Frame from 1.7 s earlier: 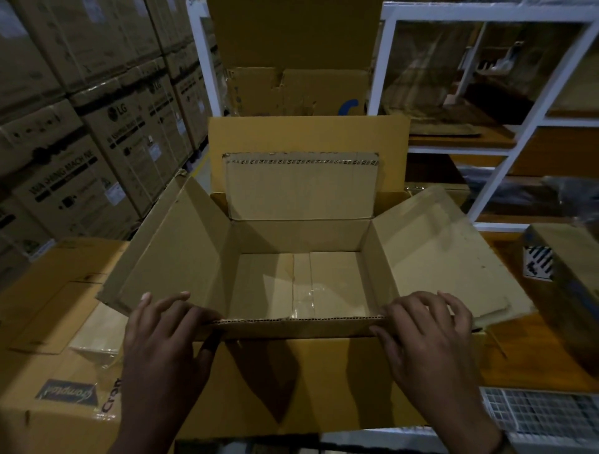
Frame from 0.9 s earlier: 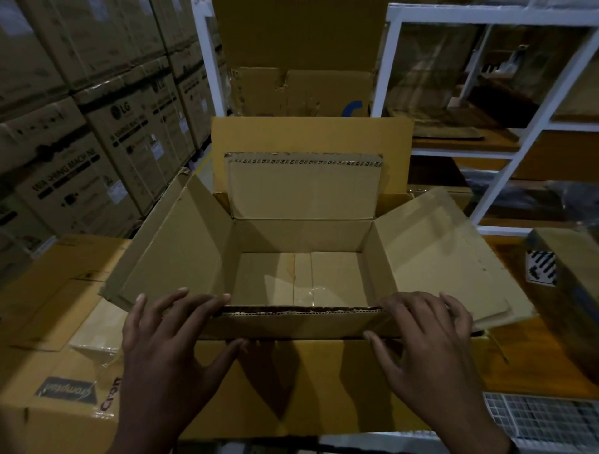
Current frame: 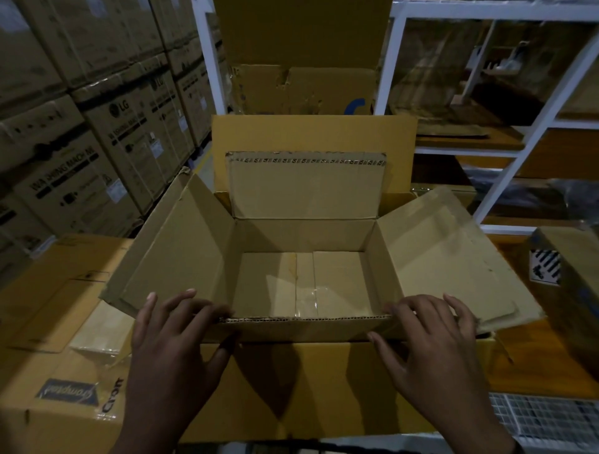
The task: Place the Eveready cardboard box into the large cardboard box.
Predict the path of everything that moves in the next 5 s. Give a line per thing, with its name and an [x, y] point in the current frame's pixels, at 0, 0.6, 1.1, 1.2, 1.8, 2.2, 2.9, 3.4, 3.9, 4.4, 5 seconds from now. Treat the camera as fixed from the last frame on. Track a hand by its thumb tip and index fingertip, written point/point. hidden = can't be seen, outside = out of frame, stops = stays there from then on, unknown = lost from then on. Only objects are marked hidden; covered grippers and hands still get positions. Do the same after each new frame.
open brown cardboard box with printed flap edges: [305, 257] [301, 258] [287, 258] [288, 259] [299, 258] stops
left hand: [231, 345]/[226, 317] [257, 313]/[252, 322] [252, 322]/[249, 322] [251, 322]/[249, 326] [254, 317]/[251, 320] [261, 313]/[260, 309] [247, 304]/[246, 285] [245, 300]/[244, 281] [236, 302]/[240, 280] [254, 317]/[251, 317] [244, 366]/[252, 341]
right hand: [378, 340]/[391, 315] [260, 300]/[271, 322] [239, 315]/[250, 330] [248, 306]/[262, 329] [344, 303]/[366, 332] [341, 273]/[345, 303] [334, 284]/[344, 279] [342, 270]/[346, 267] [348, 299]/[356, 288] [349, 323]/[368, 324] [364, 353]/[371, 338]

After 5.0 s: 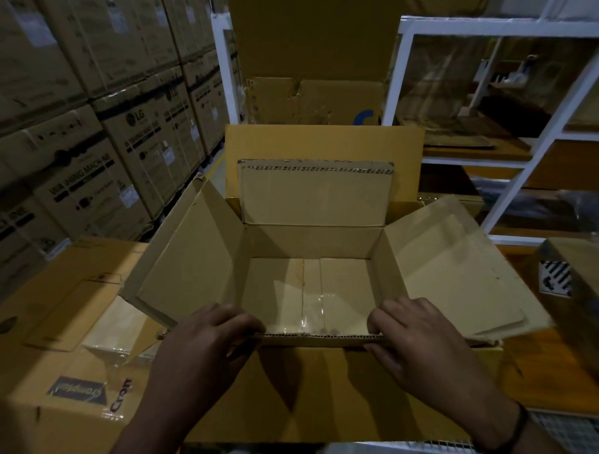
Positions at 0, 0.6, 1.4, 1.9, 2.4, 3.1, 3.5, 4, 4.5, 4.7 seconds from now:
left hand: [253, 364]/[262, 340] [252, 354]/[259, 340] [283, 349]/[272, 309] [289, 339]/[273, 292] [287, 350]/[273, 334] [271, 360]/[267, 348] [280, 360]/[271, 335] [295, 355]/[276, 293] [315, 301]/[289, 242] [320, 283]/[298, 228]
right hand: [371, 355]/[378, 339] [371, 345]/[378, 342] [359, 347]/[367, 320] [350, 339]/[362, 306] [345, 349]/[362, 335] [352, 356]/[365, 349] [353, 355]/[363, 339] [352, 347]/[362, 310] [350, 300]/[370, 260] [350, 286]/[373, 247]

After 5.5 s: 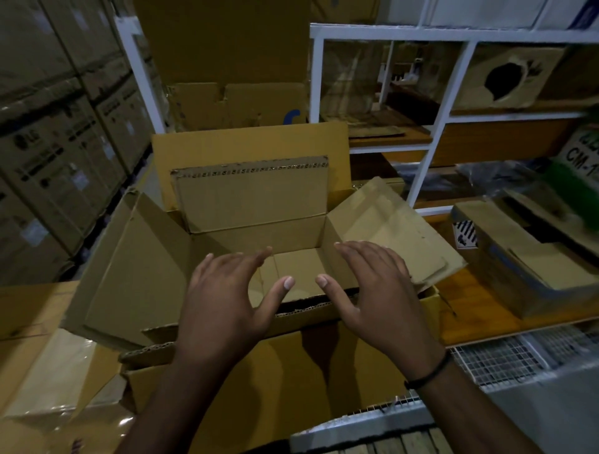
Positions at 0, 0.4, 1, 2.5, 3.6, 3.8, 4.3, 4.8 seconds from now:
open brown cardboard box with printed flap edges: [265, 257] [265, 257] [265, 257] [275, 262] [281, 260] [282, 259] [285, 256] [289, 258]
left hand: [289, 278]/[270, 250] [319, 274]/[294, 248] [340, 266]/[310, 242] [330, 311]/[308, 294] [320, 320]/[300, 318] [319, 317]/[298, 314] [329, 300]/[305, 297] [334, 293]/[309, 291]
right hand: [326, 275]/[341, 247] [363, 265]/[371, 239] [386, 259]/[389, 234] [350, 303]/[354, 279] [342, 320]/[349, 307] [343, 314]/[350, 301] [349, 303]/[354, 286] [355, 293]/[359, 277]

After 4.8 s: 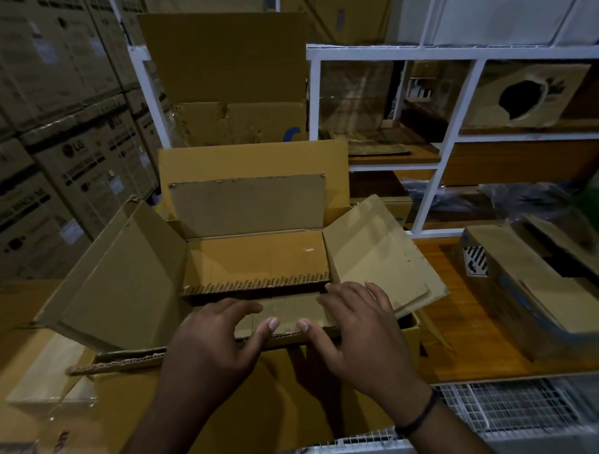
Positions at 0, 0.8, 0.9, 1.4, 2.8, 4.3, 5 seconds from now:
open brown cardboard box with printed flap edges: [259, 276] [280, 282] [280, 282] [259, 280] [257, 267] stops
left hand: [276, 318]/[263, 313] [277, 256]/[260, 248] [266, 249]/[252, 241] [237, 275]/[227, 266] [238, 232]/[233, 227] [220, 222]/[225, 198] [222, 221]/[226, 199]
right hand: [308, 319]/[322, 302] [349, 256]/[354, 243] [338, 257]/[341, 242] [311, 278]/[304, 254] [302, 228]/[297, 215] [283, 214]/[268, 195] [315, 210]/[302, 188]

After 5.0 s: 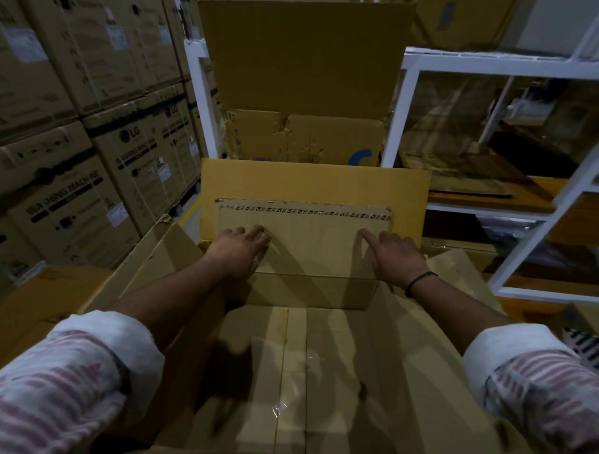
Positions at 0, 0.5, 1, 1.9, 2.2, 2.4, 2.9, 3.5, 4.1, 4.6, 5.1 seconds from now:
left hand: [263, 257]/[271, 229] [269, 252]/[273, 229] [267, 250]/[271, 230] [250, 241]/[252, 208] [248, 246]/[251, 212] [248, 248]/[251, 213] [249, 247]/[252, 213] [249, 248]/[251, 213] [249, 247]/[252, 212] [248, 241]/[249, 207] [252, 239]/[254, 206]
right hand: [378, 258]/[365, 227] [368, 257]/[365, 234] [365, 257]/[363, 241] [372, 239]/[388, 224] [383, 234]/[389, 247] [383, 233]/[388, 252] [377, 240]/[382, 257] [380, 278]/[380, 278] [385, 275]/[382, 274] [380, 265]/[383, 267] [390, 258]/[401, 253]

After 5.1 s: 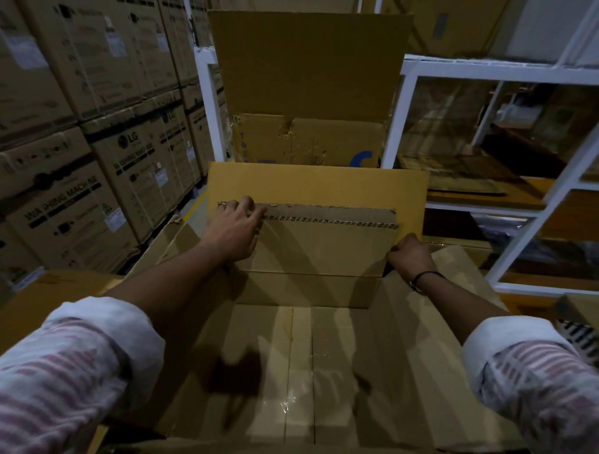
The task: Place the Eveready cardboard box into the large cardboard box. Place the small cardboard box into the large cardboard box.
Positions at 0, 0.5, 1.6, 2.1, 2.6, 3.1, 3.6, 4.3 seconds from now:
open brown cardboard box with printed flap edges: [303, 326] [304, 325] [305, 328] [305, 327] [304, 327] [304, 326] [308, 309] [308, 309]
left hand: [260, 237]/[261, 206] [262, 239]/[266, 208] [264, 242]/[267, 208] [268, 247]/[268, 205] [262, 241]/[265, 206] [263, 240]/[266, 206] [331, 222]/[341, 186] outside
right hand: [392, 255]/[403, 250] [374, 249]/[382, 263] [373, 264]/[379, 275] [373, 264]/[381, 274] [371, 236]/[398, 235] [351, 230]/[362, 227] [409, 215]/[424, 215] outside

